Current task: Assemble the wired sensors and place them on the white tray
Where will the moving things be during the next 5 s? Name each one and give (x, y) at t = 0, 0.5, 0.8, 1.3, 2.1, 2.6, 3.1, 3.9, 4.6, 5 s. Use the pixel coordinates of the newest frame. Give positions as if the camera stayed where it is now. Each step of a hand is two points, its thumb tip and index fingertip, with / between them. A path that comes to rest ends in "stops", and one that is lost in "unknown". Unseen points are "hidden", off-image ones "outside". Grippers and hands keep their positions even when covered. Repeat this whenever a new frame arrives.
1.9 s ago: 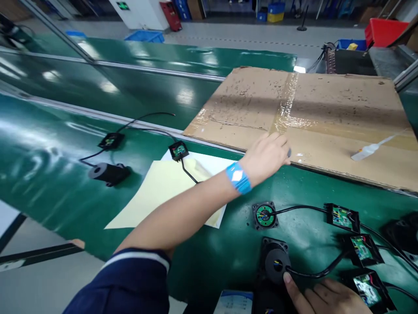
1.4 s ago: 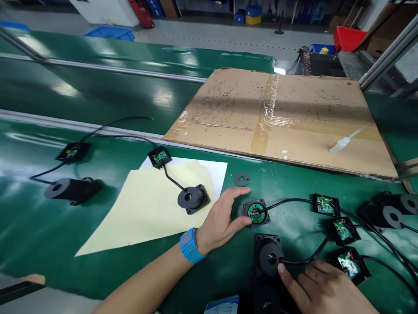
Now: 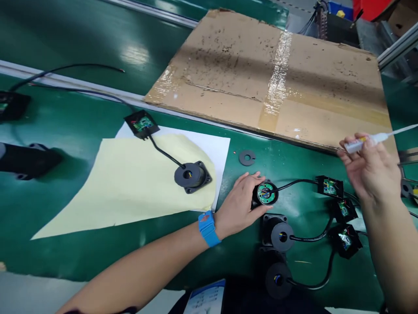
gray foam ring: (247, 158) (247, 158) (247, 158) (247, 158) (247, 158) (247, 158) (247, 158) (247, 158) (249, 155) (253, 195)
white glue bottle with long nozzle: (362, 143) (351, 191) (334, 195) (324, 201) (322, 203) (317, 183) (305, 186) (338, 161) (347, 131) (347, 131)
black wired sensor with circuit box: (264, 194) (261, 208) (261, 211) (260, 213) (257, 212) (259, 206) (261, 205) (261, 194) stops
left hand: (272, 207)/(266, 183) (267, 216)/(271, 186) (266, 219)/(270, 189) (265, 220)/(269, 189) (267, 224)/(268, 190) (270, 224)/(272, 192) (271, 221)/(273, 188) (267, 206)/(270, 175) (250, 163)/(249, 160) (270, 211)/(250, 196)
right hand: (363, 137)/(356, 136) (356, 187)/(344, 186) (334, 188)/(319, 190) (303, 200)/(307, 198) (301, 206)/(305, 197) (303, 178)/(302, 182) (288, 187)/(292, 186) (343, 157)/(334, 154) (356, 135)/(380, 124) (287, 190)/(286, 190)

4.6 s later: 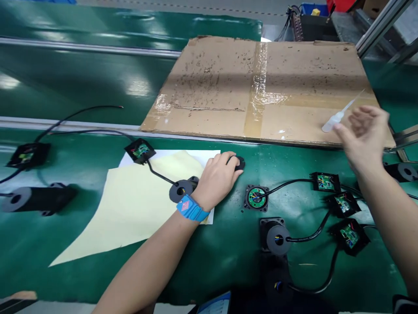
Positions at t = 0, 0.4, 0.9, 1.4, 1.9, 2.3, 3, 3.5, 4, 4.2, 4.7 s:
gray foam ring: (238, 163) (243, 202) (245, 205) (254, 201) (260, 200) stops
black wired sensor with circuit box: (256, 198) (257, 200) (258, 202) (258, 206) (263, 204) (260, 190) (257, 203) stops
left hand: (240, 170)/(239, 167) (263, 215)/(240, 203) (265, 215)/(241, 208) (259, 216)/(253, 205) (263, 212)/(267, 188) (257, 200)/(271, 188) (255, 204)/(265, 185) (261, 198)/(263, 176) (255, 201)/(258, 181) (255, 200)/(263, 190) (266, 196)/(268, 188)
right hand: (340, 126)/(361, 112) (276, 192)/(278, 192) (277, 194)/(281, 197) (277, 195)/(281, 196) (276, 195)/(282, 197) (281, 211)/(276, 200) (261, 245)/(259, 216) (263, 242)/(259, 215) (265, 240)/(259, 215) (264, 241)/(259, 215) (267, 238)/(262, 215)

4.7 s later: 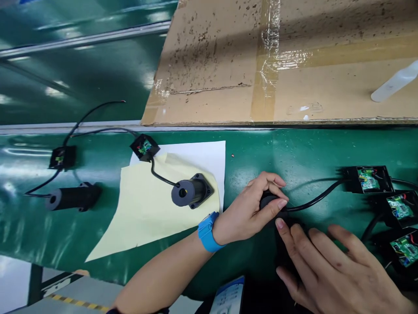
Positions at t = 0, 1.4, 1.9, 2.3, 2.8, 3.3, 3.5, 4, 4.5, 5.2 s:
black wired sensor with circuit box: (270, 203) (281, 222) (278, 222) (276, 222) (274, 204) (272, 208) stops
left hand: (284, 201)/(285, 189) (288, 240)/(286, 216) unknown
right hand: (286, 262)/(279, 225) (306, 236)/(285, 229) outside unknown

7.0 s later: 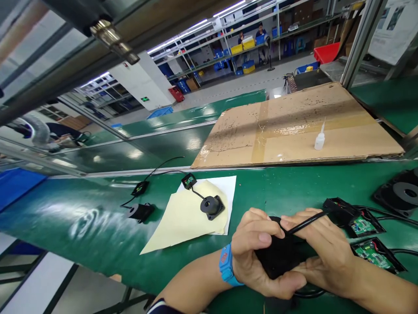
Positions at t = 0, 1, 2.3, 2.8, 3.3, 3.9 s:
gray foam ring: (276, 230) (273, 230) (275, 226) (277, 224) (283, 230) (266, 194)
black wired sensor with circuit box: (280, 251) (277, 248) (278, 242) (282, 236) (286, 244) (267, 197)
left hand: (300, 280)/(268, 238) (308, 313)/(228, 230) (306, 278)/(259, 218) (295, 250)/(280, 209) (300, 258)/(283, 212) (276, 205)/(279, 189)
right hand: (284, 257)/(284, 227) (283, 256)/(285, 228) (283, 255)/(286, 225) (281, 248)/(284, 223) (283, 281)/(288, 238) (291, 221)/(281, 219)

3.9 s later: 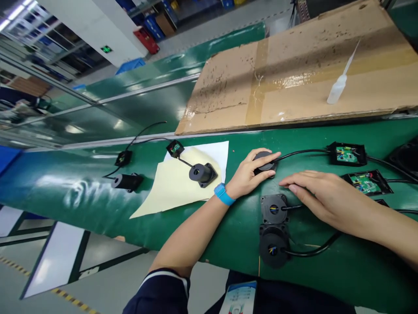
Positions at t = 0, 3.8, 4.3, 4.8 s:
white tray cart with green frame: (56, 257) (64, 282) outside outside
left hand: (275, 171)/(280, 153) (122, 283)/(116, 282) outside outside

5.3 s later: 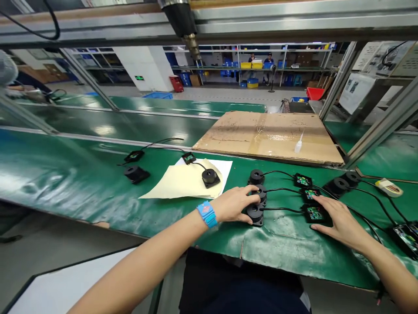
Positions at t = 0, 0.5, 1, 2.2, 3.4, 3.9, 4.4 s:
left hand: (251, 225)/(256, 205) (252, 219)/(251, 213) (296, 240)/(294, 225) unknown
right hand: (313, 224)/(312, 197) (317, 228)/(316, 207) (329, 230)/(328, 212) (317, 218)/(315, 194) (303, 176)/(299, 171) (304, 180)/(303, 171) (334, 185)/(332, 180)

